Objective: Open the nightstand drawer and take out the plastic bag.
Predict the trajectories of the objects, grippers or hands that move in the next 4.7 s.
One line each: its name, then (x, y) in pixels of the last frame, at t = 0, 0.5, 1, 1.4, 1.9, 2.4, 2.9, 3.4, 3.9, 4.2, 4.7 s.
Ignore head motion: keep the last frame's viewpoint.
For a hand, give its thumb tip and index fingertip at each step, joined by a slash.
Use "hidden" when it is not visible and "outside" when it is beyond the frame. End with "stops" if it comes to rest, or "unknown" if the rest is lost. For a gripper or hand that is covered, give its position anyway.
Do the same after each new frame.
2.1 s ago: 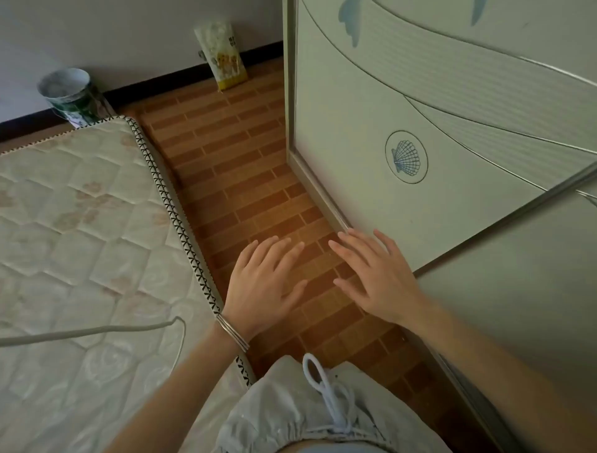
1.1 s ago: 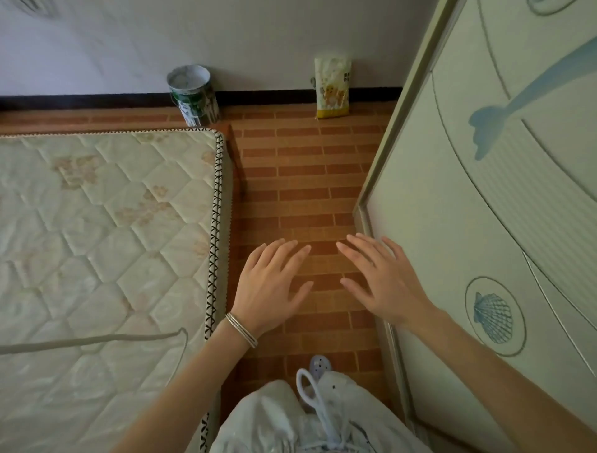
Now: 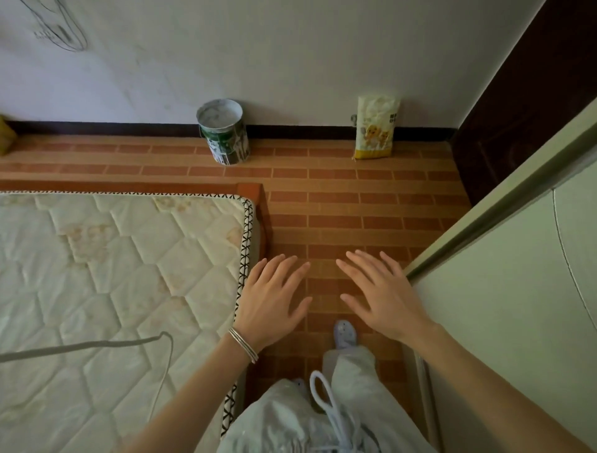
left hand: (310, 294)/(304, 265) (330, 160)/(318, 142) (301, 114)/(292, 104) (266, 67)/(257, 59) (254, 44)/(243, 40) (224, 29)/(212, 31) (153, 26)/(141, 28) (91, 26)/(77, 27) (26, 8)/(10, 12) (0, 18)/outside outside
right hand: (341, 290)/(341, 262) (352, 147)/(346, 131) (321, 105)/(316, 96) (283, 58)/(279, 49) (264, 37)/(257, 34) (232, 22)/(222, 22) (162, 19)/(151, 19) (100, 20)/(87, 18) (28, 2)/(14, 4) (11, 19)/outside outside

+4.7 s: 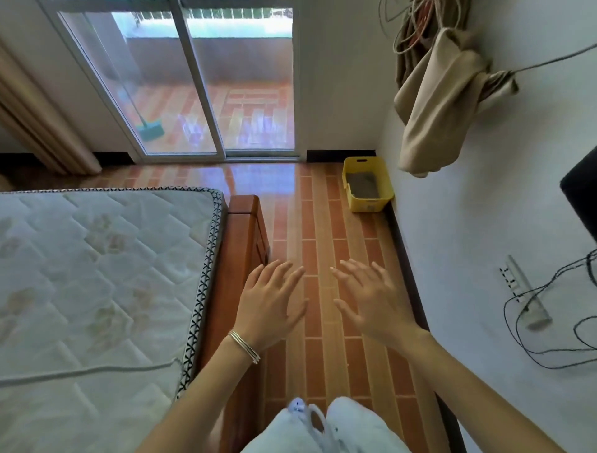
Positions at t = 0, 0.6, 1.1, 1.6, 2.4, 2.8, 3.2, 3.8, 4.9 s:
left hand: (308, 297)/(301, 269) (298, 173)/(292, 162) (284, 129)/(278, 125) (243, 84)/(238, 81) (184, 61)/(174, 62) (153, 65)/(144, 69) (83, 69)/(74, 71) outside outside
right hand: (333, 299)/(332, 270) (314, 172)/(311, 161) (297, 125)/(295, 118) (256, 79)/(254, 76) (187, 48)/(180, 49) (158, 56)/(149, 56) (87, 62)/(80, 63) (0, 68)/outside outside

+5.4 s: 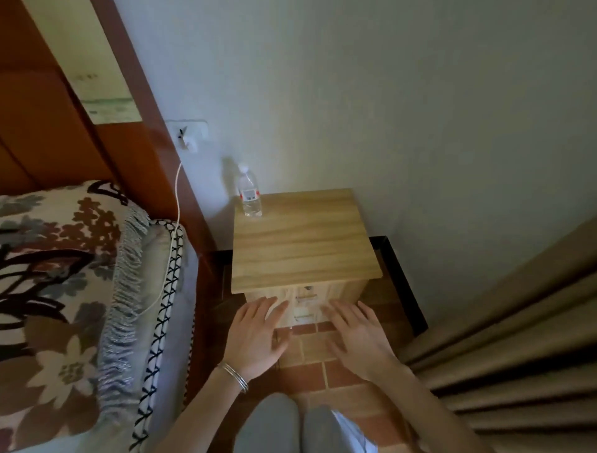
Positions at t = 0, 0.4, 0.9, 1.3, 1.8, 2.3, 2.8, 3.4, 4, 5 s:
wooden drawer with lock and metal handle: (307, 294) (307, 294) (307, 294) (306, 296) (313, 324) stops
translucent plastic bag: hidden hidden hidden hidden (293, 308) (293, 308) (293, 308) (296, 308) (325, 372) (323, 362)
left hand: (291, 334)/(285, 309) (289, 315)/(286, 294) (284, 309)/(277, 281) (284, 310)/(278, 280) (287, 317)/(278, 281) (286, 318)/(278, 281) (285, 316)/(278, 280) (286, 319)/(278, 279) (286, 323)/(278, 280) (295, 344)/(303, 329)
right hand: (325, 338)/(323, 313) (310, 323)/(310, 306) (303, 315)/(304, 298) (301, 316)/(308, 299) (308, 348)/(313, 336) (310, 314)/(309, 306) (307, 312)/(300, 295) (320, 303)/(316, 301) (350, 362)/(347, 361) (346, 354)/(343, 349)

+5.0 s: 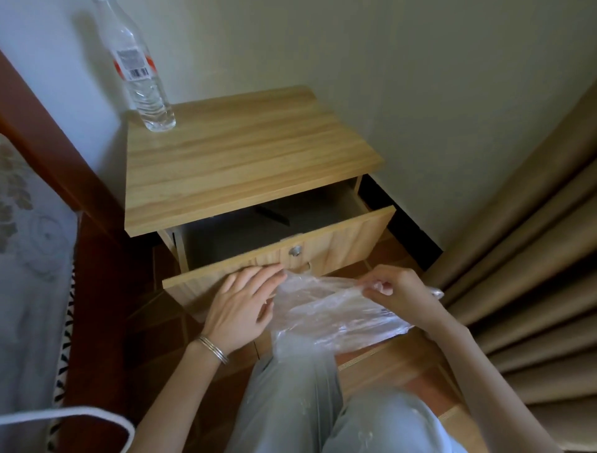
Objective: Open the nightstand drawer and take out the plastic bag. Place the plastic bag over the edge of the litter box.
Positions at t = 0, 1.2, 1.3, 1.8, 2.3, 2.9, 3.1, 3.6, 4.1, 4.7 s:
wooden drawer with lock and metal handle: (292, 260) (274, 218) (274, 218) (274, 218) (274, 218) hidden hidden hidden hidden hidden
translucent plastic bag: (331, 313) (350, 264) (368, 255) outside hidden hidden hidden hidden hidden hidden
left hand: (274, 304)/(283, 274) (303, 253)/(309, 243) (327, 246)/(332, 234) outside unknown
right hand: (364, 292)/(358, 285) (380, 255)/(374, 249) (392, 253)/(388, 248) outside unknown

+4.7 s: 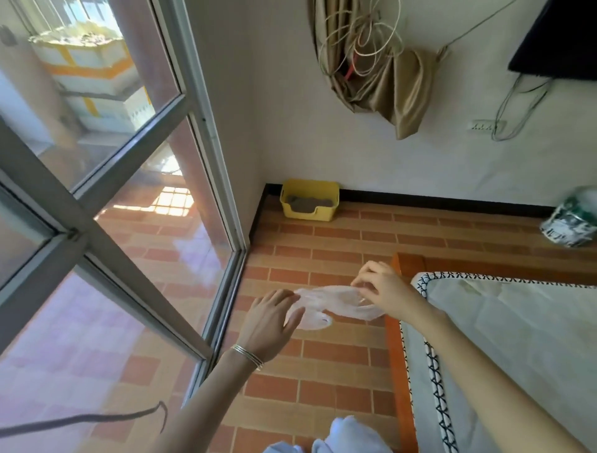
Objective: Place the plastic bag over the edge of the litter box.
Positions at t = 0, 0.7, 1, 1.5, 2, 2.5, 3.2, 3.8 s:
translucent plastic bag: (331, 304) (333, 200) (342, 192) (331, 163) (318, 145) (315, 147) (309, 183) (308, 225)
left hand: (305, 306)/(301, 296) (339, 211)/(329, 198) (333, 204)/(332, 185) (303, 177)/(321, 167) (303, 142)/(300, 145) (300, 149)/(297, 145) (294, 185)/(296, 180) (296, 222)/(300, 222)
right hand: (358, 288)/(351, 287) (351, 216)/(337, 212) (348, 202)/(344, 188) (341, 169)/(341, 163) (330, 143)/(327, 142) (333, 145)/(337, 147) (322, 182)/(321, 181) (319, 224)/(318, 225)

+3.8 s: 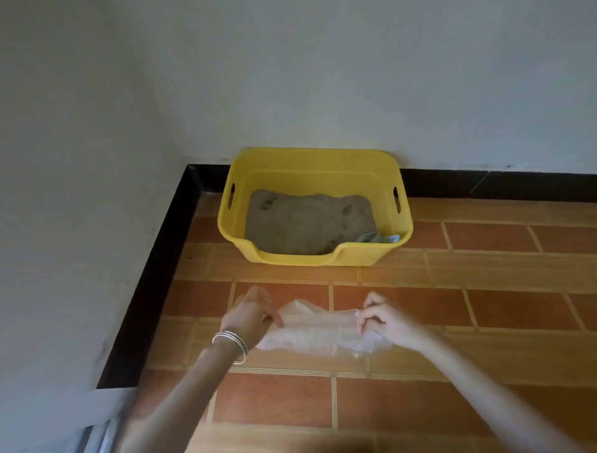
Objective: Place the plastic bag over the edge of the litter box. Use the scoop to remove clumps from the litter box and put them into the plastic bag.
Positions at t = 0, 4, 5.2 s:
translucent plastic bag: (320, 333) (312, 291) (311, 290)
left hand: (275, 316)/(287, 327) (282, 310)/(285, 302) (248, 264)/(254, 255)
right hand: (361, 323)/(359, 331) (345, 301)/(339, 293) (369, 236)/(365, 232)

